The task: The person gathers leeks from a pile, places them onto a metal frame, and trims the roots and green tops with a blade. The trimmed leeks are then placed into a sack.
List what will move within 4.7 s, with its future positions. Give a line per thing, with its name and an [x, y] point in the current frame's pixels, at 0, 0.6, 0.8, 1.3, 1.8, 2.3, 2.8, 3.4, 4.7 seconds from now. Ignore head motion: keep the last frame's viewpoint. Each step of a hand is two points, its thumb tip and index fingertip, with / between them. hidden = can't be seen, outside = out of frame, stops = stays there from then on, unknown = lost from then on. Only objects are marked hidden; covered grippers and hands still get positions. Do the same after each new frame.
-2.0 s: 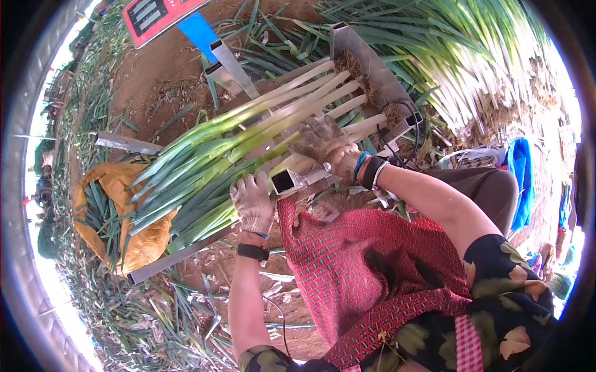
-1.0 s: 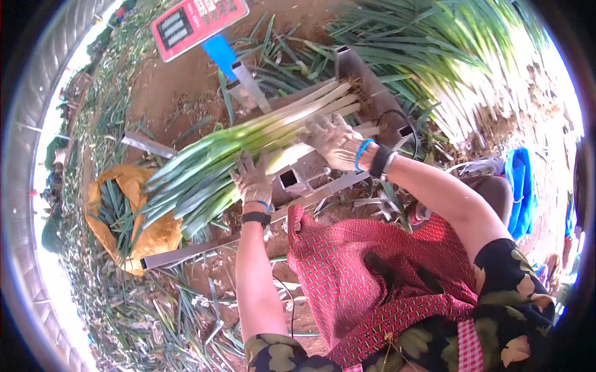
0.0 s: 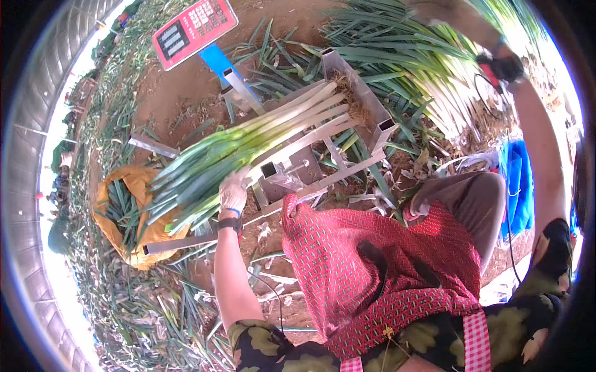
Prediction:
bunch of leeks with roots: hidden hidden hidden hidden hidden [433, 93] [434, 82] [409, 142] [396, 143]
single leek with roots: hidden hidden hidden hidden hidden hidden hidden [428, 148] [408, 144]
left hand: [248, 179]/[247, 167] [259, 165]/[256, 162] [270, 167]/[263, 148] [220, 178]/[199, 166] [433, 154]/[439, 136] [429, 160]/[433, 148] [427, 162]/[427, 154] [426, 175]/[424, 179] [420, 201]/[421, 202]
right hand: [422, 8]/[409, 0] [383, 194]/[375, 184] [392, 190]/[384, 180] [491, 154]/[489, 148] [454, 112]/[462, 97] [449, 108]/[454, 98] [434, 96]/[437, 99] [416, 162]/[412, 167] [412, 157]/[417, 152]

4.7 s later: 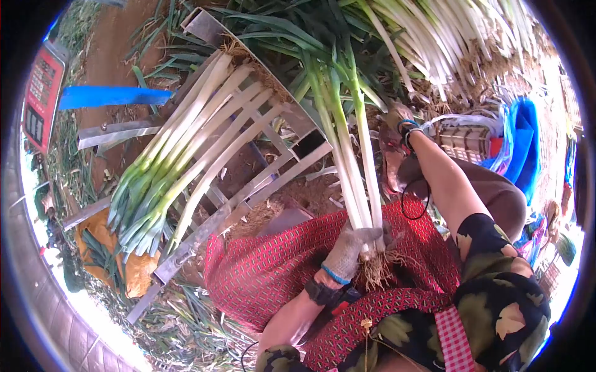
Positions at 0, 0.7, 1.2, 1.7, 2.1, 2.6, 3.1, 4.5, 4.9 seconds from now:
bunch of leeks with roots: [343, 130] [348, 145] [336, 137] [344, 137] [347, 146] [352, 180] [426, 354] [175, 203] [187, 215]
single leek with roots: [372, 96] [377, 118] [372, 114] [384, 163] [383, 180] [386, 212] [460, 320] hidden hidden
left hand: [379, 232]/[381, 226] [387, 220]/[387, 212] [379, 218]/[380, 214] [386, 215]/[385, 203] [398, 218]/[387, 210] [403, 264]/[401, 253] [423, 366]/[434, 324] [179, 223]/[163, 210] [189, 230]/[178, 217]
right hand: [379, 115]/[386, 105] [384, 138]/[390, 128] [345, 90]/[348, 85] [376, 149]/[379, 159] [383, 190]/[376, 178] [383, 176]/[353, 179] outside/[408, 305] [190, 191]/[169, 185] [217, 201]/[196, 188]

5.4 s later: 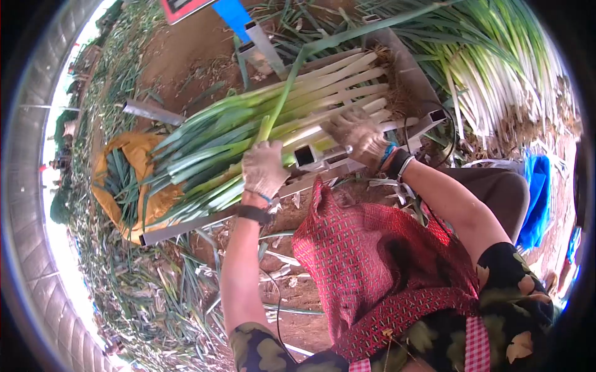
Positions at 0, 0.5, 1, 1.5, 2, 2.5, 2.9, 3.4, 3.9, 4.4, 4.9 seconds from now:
bunch of leeks with roots: [298, 139] [299, 141] [302, 137] [302, 139] [301, 136] [299, 138] [300, 137] [302, 137] [303, 135] [314, 130] [313, 132]
left hand: [281, 166]/[278, 150] [290, 182]/[280, 159] [288, 166]/[284, 158] [297, 169]/[286, 158] [287, 163]/[285, 155] [289, 166]/[286, 155] [290, 167]/[284, 155] [298, 169]/[284, 152] [299, 163]/[291, 155] [305, 144]/[300, 135] [303, 138]/[299, 131]
right hand: [337, 149]/[326, 122] [347, 144]/[342, 134] [338, 142]/[333, 129] [342, 142]/[338, 129] [335, 135]/[330, 120] [321, 127]/[319, 118] [326, 129]/[327, 121] [351, 136]/[345, 126] [350, 136]/[345, 125] [364, 126]/[356, 111] [354, 119]/[351, 113]

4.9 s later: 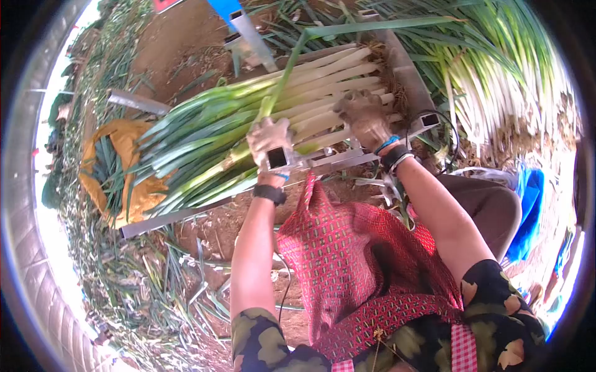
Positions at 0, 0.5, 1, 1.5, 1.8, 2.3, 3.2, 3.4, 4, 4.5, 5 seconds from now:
bunch of leeks with roots: [298, 128] [270, 144] [274, 143] [267, 146] [261, 148] [242, 157] [262, 150] [256, 151] [269, 146] [274, 148] [267, 143]
long bent leek leaf: [306, 33] [306, 33] [306, 33] [306, 33] [306, 33] [306, 33] [306, 33] [299, 40] outside outside hidden
pale strip of leek skin: hidden hidden hidden hidden hidden [226, 153] [289, 84] [284, 123] [353, 42] [316, 14] hidden
left hand: [288, 133]/[284, 126] [234, 170]/[219, 157] [250, 151]/[245, 145] [248, 151]/[240, 149] [222, 173]/[214, 162] [218, 159]/[216, 158] [221, 165]/[217, 160] [230, 165]/[223, 156] [242, 151]/[244, 147] [276, 176]/[265, 162] [255, 154]/[247, 139]
right hand: [343, 117]/[340, 110] [345, 115]/[343, 108] [341, 113]/[340, 107] [339, 115]/[339, 108] [312, 115]/[305, 101] [241, 152]/[219, 144] [275, 51]/[273, 47] [260, 111]/[248, 103] outside outside [345, 158]/[346, 157]

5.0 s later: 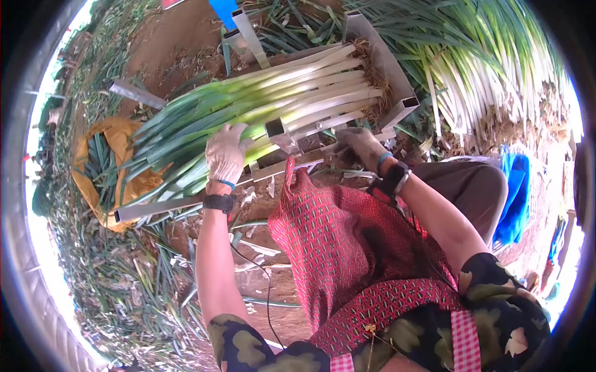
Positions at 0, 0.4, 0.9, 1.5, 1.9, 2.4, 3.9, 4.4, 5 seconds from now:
long leek with pale stalk: hidden hidden [432, 82] [432, 82] [432, 82] [432, 82] [515, 153] [512, 178] [137, 87]
left hand: [249, 140]/[242, 126] [251, 141]/[247, 126] [259, 142]/[257, 133] [281, 161]/[274, 142] [279, 153]/[273, 133] [277, 155]/[274, 129] [255, 81]/[249, 63] [512, 118]/[507, 112] [66, 131]/[68, 96]
right hand: [333, 143]/[334, 144] [333, 111]/[331, 116] [356, 121]/[352, 123] [332, 122]/[332, 114] [335, 129]/[334, 121] [487, 51]/[484, 45] [531, 175]/[522, 183] [511, 308]/[499, 285] [432, 128]/[419, 109]

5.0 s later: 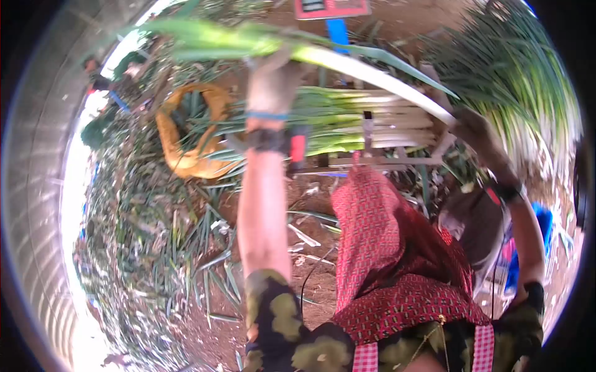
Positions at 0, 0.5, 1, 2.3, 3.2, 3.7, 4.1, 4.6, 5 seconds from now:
long leek with pale stalk: [317, 56] [336, 124] [348, 146] [350, 145] [358, 141] [358, 141] [358, 141] hidden hidden
folded green leek leaf: [391, 60] [319, 86] [310, 99] [312, 100] [463, 3] hidden hidden hidden hidden
left hand: [289, 47]/[289, 35] [306, 124]/[310, 127] [348, 149]/[354, 135] [351, 148]/[355, 131] [344, 153]/[342, 147] [345, 150]/[350, 134] [340, 155]/[338, 138] [342, 148]/[340, 133] [347, 140]/[347, 130]
right hand: [455, 128]/[450, 119] [406, 121]/[401, 109] [425, 144]/[419, 137] [308, 125]/[307, 122] [474, 38]/[473, 24] [501, 161]/[507, 159] [494, 160]/[501, 155] [500, 153]/[503, 149] [501, 152]/[508, 144]

